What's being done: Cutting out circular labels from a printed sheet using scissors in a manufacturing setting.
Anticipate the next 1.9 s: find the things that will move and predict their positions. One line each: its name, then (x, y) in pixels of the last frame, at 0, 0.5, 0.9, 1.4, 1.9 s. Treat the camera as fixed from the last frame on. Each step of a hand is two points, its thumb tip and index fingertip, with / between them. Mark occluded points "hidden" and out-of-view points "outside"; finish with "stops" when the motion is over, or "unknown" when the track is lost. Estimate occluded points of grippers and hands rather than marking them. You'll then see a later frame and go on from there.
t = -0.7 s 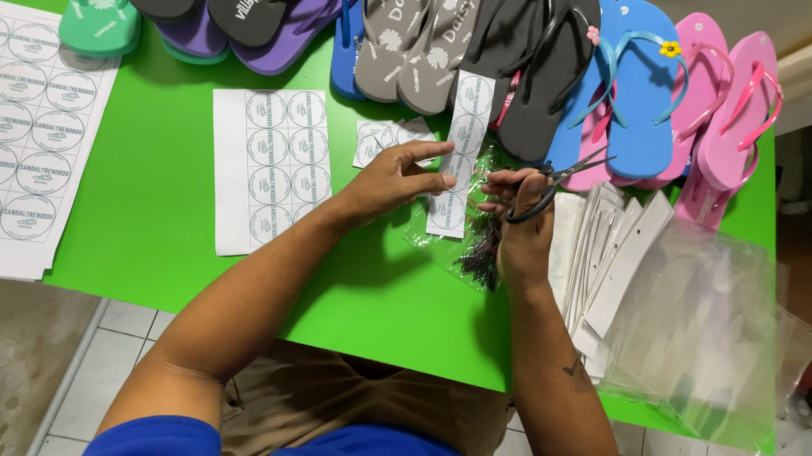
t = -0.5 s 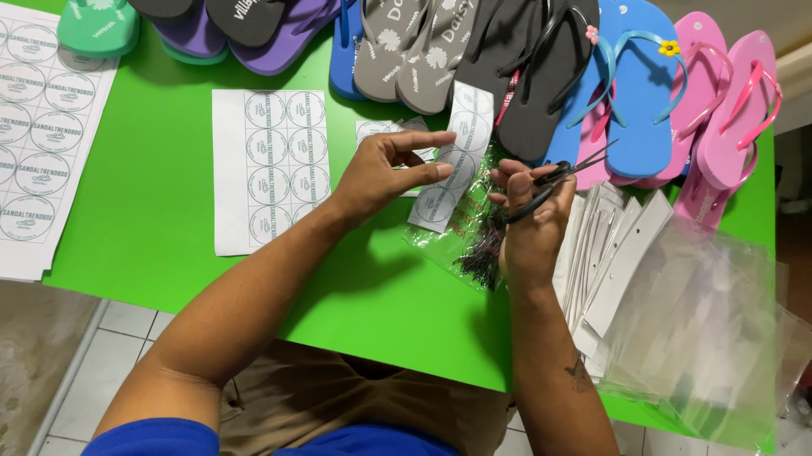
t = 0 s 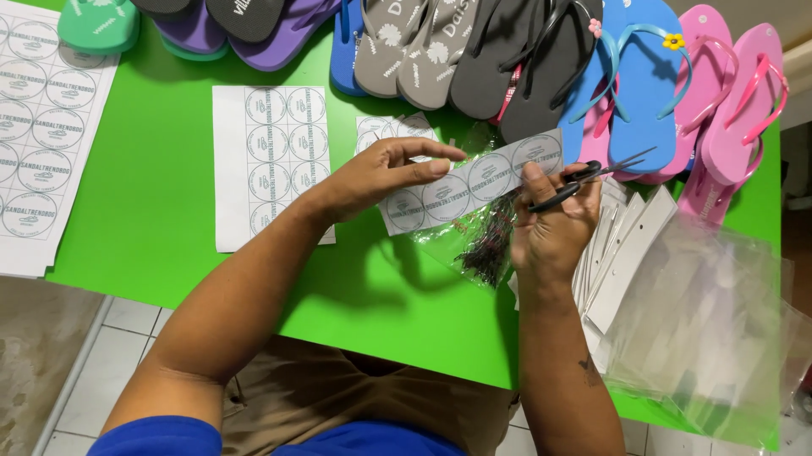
strip of four circular labels: (472, 185) (483, 153) (486, 125) (411, 173) (394, 152)
black-handled scissors: (591, 177) (603, 182) (596, 182) (539, 179) (535, 176)
left hand: (450, 168)/(468, 155) (413, 141)/(411, 100) (359, 91)/(407, 111) (480, 168)/(480, 182) (463, 172)/(447, 180)
right hand: (536, 163)/(568, 167) (552, 163)/(579, 172) (542, 168)/(569, 174) (479, 187)/(513, 175) (480, 180)/(505, 173)

